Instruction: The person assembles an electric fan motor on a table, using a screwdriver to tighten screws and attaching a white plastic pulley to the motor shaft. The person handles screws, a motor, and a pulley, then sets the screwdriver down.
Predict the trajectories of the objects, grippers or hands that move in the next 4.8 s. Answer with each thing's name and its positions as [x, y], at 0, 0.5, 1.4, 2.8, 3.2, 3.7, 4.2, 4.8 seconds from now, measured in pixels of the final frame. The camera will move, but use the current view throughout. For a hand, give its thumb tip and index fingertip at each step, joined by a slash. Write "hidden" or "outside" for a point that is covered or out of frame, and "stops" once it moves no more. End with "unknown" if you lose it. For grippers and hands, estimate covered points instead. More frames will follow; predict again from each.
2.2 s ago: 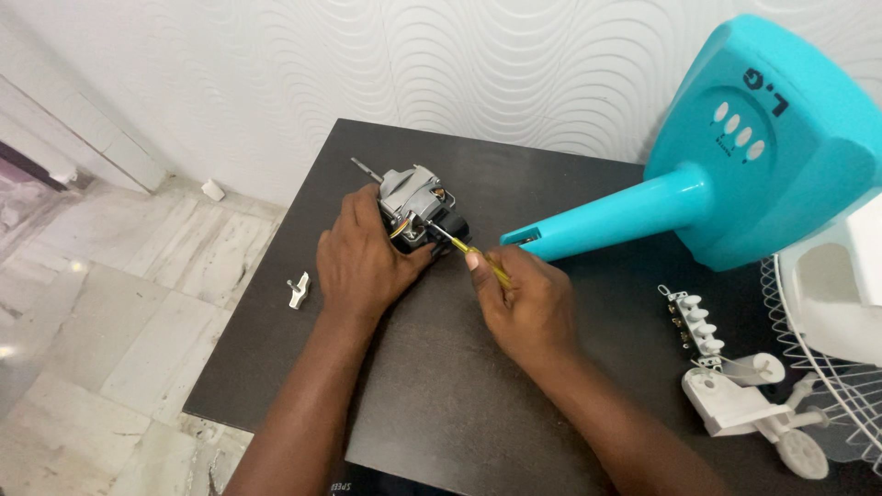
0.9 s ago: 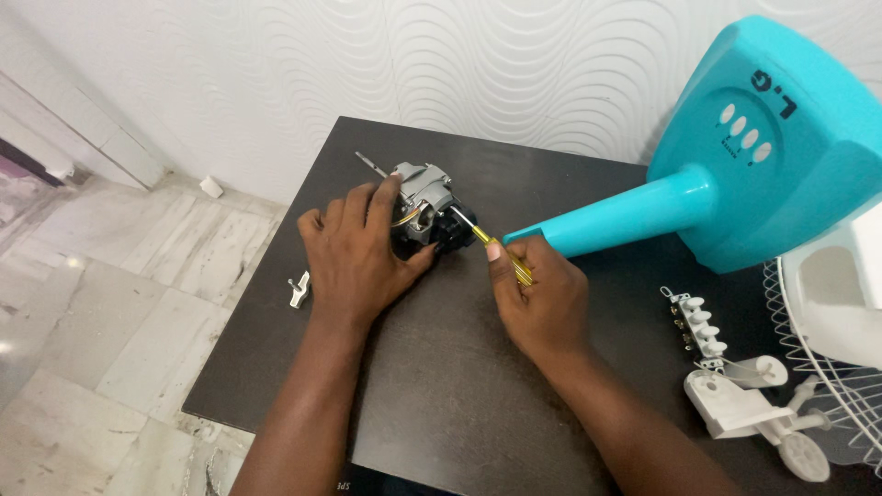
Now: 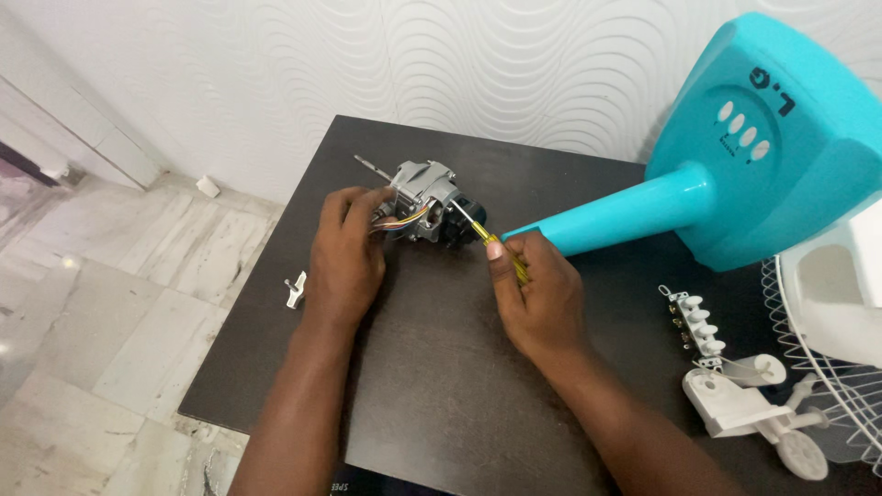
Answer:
grey metal fan motor with black gearbox: [426, 197] [421, 207] [419, 215] [423, 195] [432, 188] [430, 189] [421, 196] [421, 196]
yellow-handled screwdriver: [495, 245] [490, 245] [470, 263] stops
left hand: [376, 233]/[386, 193] [364, 219]/[370, 202] [388, 198]/[369, 176] [387, 198]/[370, 160] [441, 247]/[426, 190] [430, 247]/[418, 195] [346, 244]/[363, 225] [325, 263]/[326, 259]
right hand: [491, 248]/[503, 259] [486, 251]/[499, 261] [459, 272]/[484, 257] [455, 272]/[477, 273] [456, 275]/[482, 282] [460, 269]/[488, 285] [458, 270]/[488, 284] [454, 274]/[486, 285]

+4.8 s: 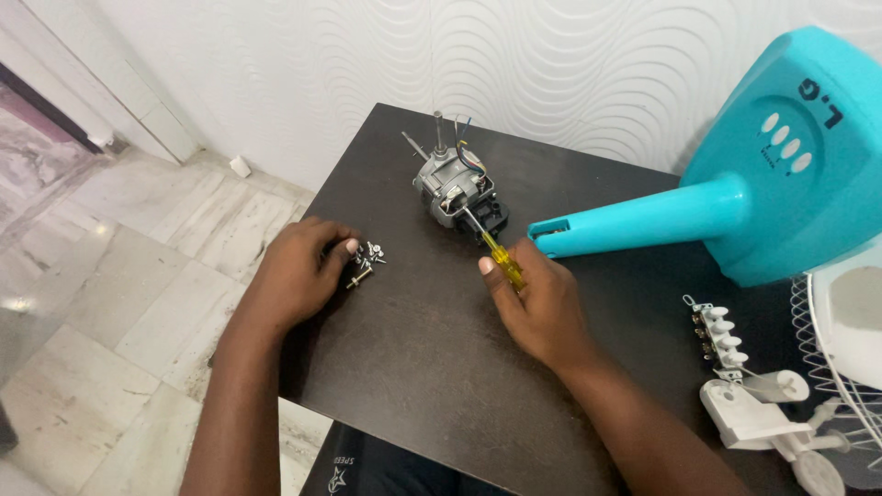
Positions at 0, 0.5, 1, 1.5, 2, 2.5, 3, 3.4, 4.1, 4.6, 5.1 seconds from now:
grey metal fan motor with black gearbox: [455, 185] [455, 185] [455, 185] [455, 185] [455, 185] [457, 184] [460, 183] [462, 188] [474, 186] stops
yellow-handled screwdriver: [498, 251] [499, 252] [500, 253] [505, 252] [492, 268] [500, 258] [502, 261] [504, 264] [500, 240] stops
small silver screw: hidden hidden [373, 242] [406, 231] hidden hidden hidden hidden hidden hidden hidden
left hand: [355, 242]/[355, 239] [356, 246]/[354, 243] [366, 244]/[366, 239] [397, 233]/[393, 223] [472, 261]/[481, 256] [440, 189]/[422, 199] [471, 192]/[425, 166] [468, 200]/[433, 168] [475, 206]/[451, 177] [476, 212]/[455, 181] [476, 213]/[457, 179]
right hand: [481, 264]/[511, 278] [483, 264]/[508, 280] [484, 264]/[510, 280] [491, 258]/[516, 277] [491, 271]/[488, 256] [489, 265]/[497, 256] [486, 264]/[496, 254] [488, 266]/[497, 254] [491, 243]/[495, 233] stops

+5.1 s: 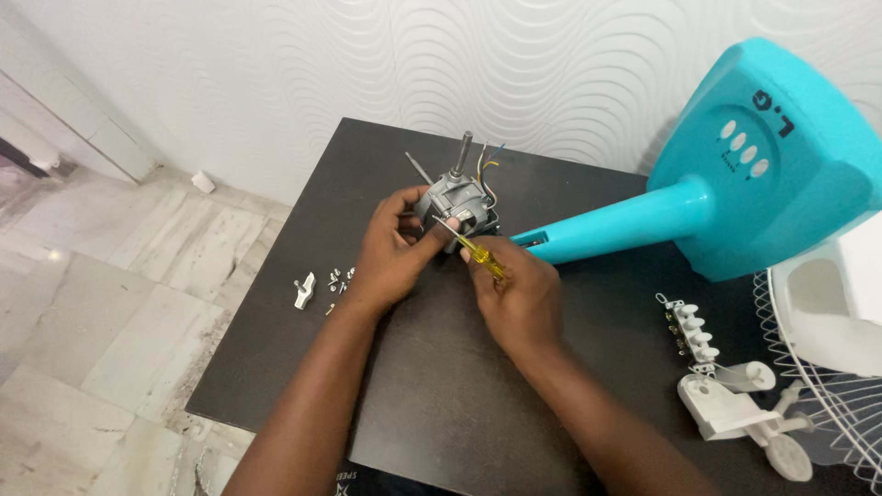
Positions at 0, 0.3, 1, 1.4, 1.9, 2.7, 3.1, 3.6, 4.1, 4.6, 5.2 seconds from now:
yellow-handled screwdriver: [475, 251] [477, 250] [476, 261] [476, 264] [498, 266] stops
left hand: [454, 227]/[432, 194] [453, 228]/[432, 195] [453, 225]/[430, 194] [452, 227]/[432, 194] [441, 218]/[418, 190] stops
right hand: [468, 257]/[473, 245] [466, 253]/[472, 242] [463, 259]/[468, 248] [468, 263]/[479, 237] [488, 273]/[506, 268] [494, 275]/[514, 270] [491, 273]/[511, 270] [487, 265]/[507, 257] [482, 265]/[505, 262] [485, 261]/[509, 257] [481, 259]/[505, 262]

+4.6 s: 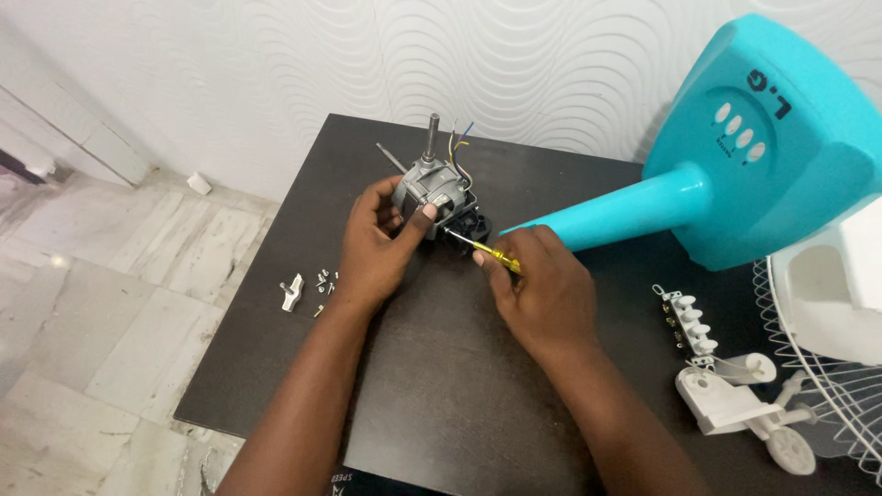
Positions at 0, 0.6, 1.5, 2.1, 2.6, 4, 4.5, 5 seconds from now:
right hand: [476, 257]/[501, 251] [473, 255]/[497, 257] [476, 273]/[493, 259] [485, 268]/[497, 253] [482, 256]/[496, 234] [484, 279]/[490, 232] stops

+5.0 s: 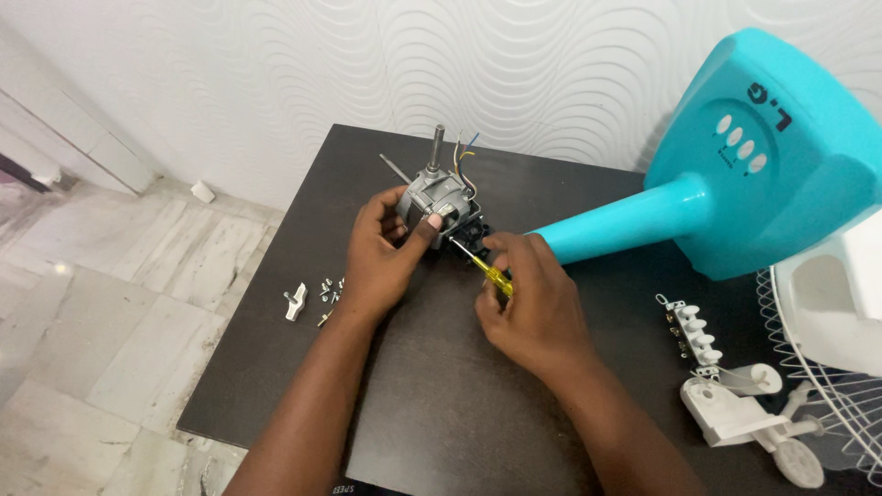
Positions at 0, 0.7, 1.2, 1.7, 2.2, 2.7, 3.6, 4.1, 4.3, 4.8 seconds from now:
right hand: [487, 285]/[491, 239] [485, 279]/[503, 231] [487, 275]/[501, 233] [487, 267]/[500, 234] [482, 265]/[502, 236] [478, 269]/[499, 243] [475, 259]/[478, 262] [481, 259]/[481, 269] stops

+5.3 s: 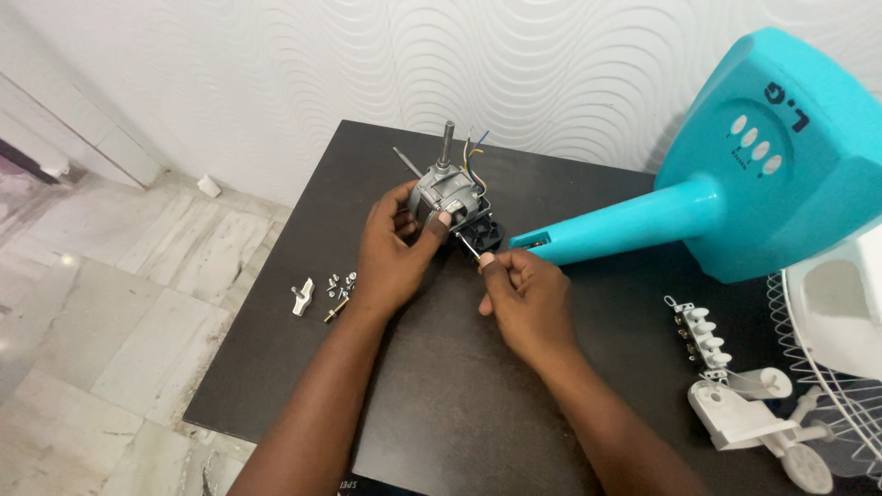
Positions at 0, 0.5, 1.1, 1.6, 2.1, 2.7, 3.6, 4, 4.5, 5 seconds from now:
yellow-handled screwdriver: [487, 262] [510, 245] [497, 250] [490, 274] [493, 271] [494, 267] [496, 266] [496, 268] [500, 274] [548, 318]
left hand: [446, 217]/[421, 184] [442, 219]/[415, 181] [445, 220]/[416, 175] [421, 217]/[413, 169] [420, 218]/[413, 168] [423, 216]/[420, 166] [417, 217]/[425, 176] [414, 218]/[416, 174] [454, 232]/[453, 201] [529, 293]/[540, 268]
right hand: [484, 258]/[484, 276] [511, 244]/[508, 269] [500, 252]/[510, 228] [476, 278]/[490, 234] [477, 273]/[484, 243] [481, 270]/[486, 240] [481, 269]/[486, 240] [484, 269]/[495, 257] [486, 271]/[498, 266] [539, 331]/[542, 315]

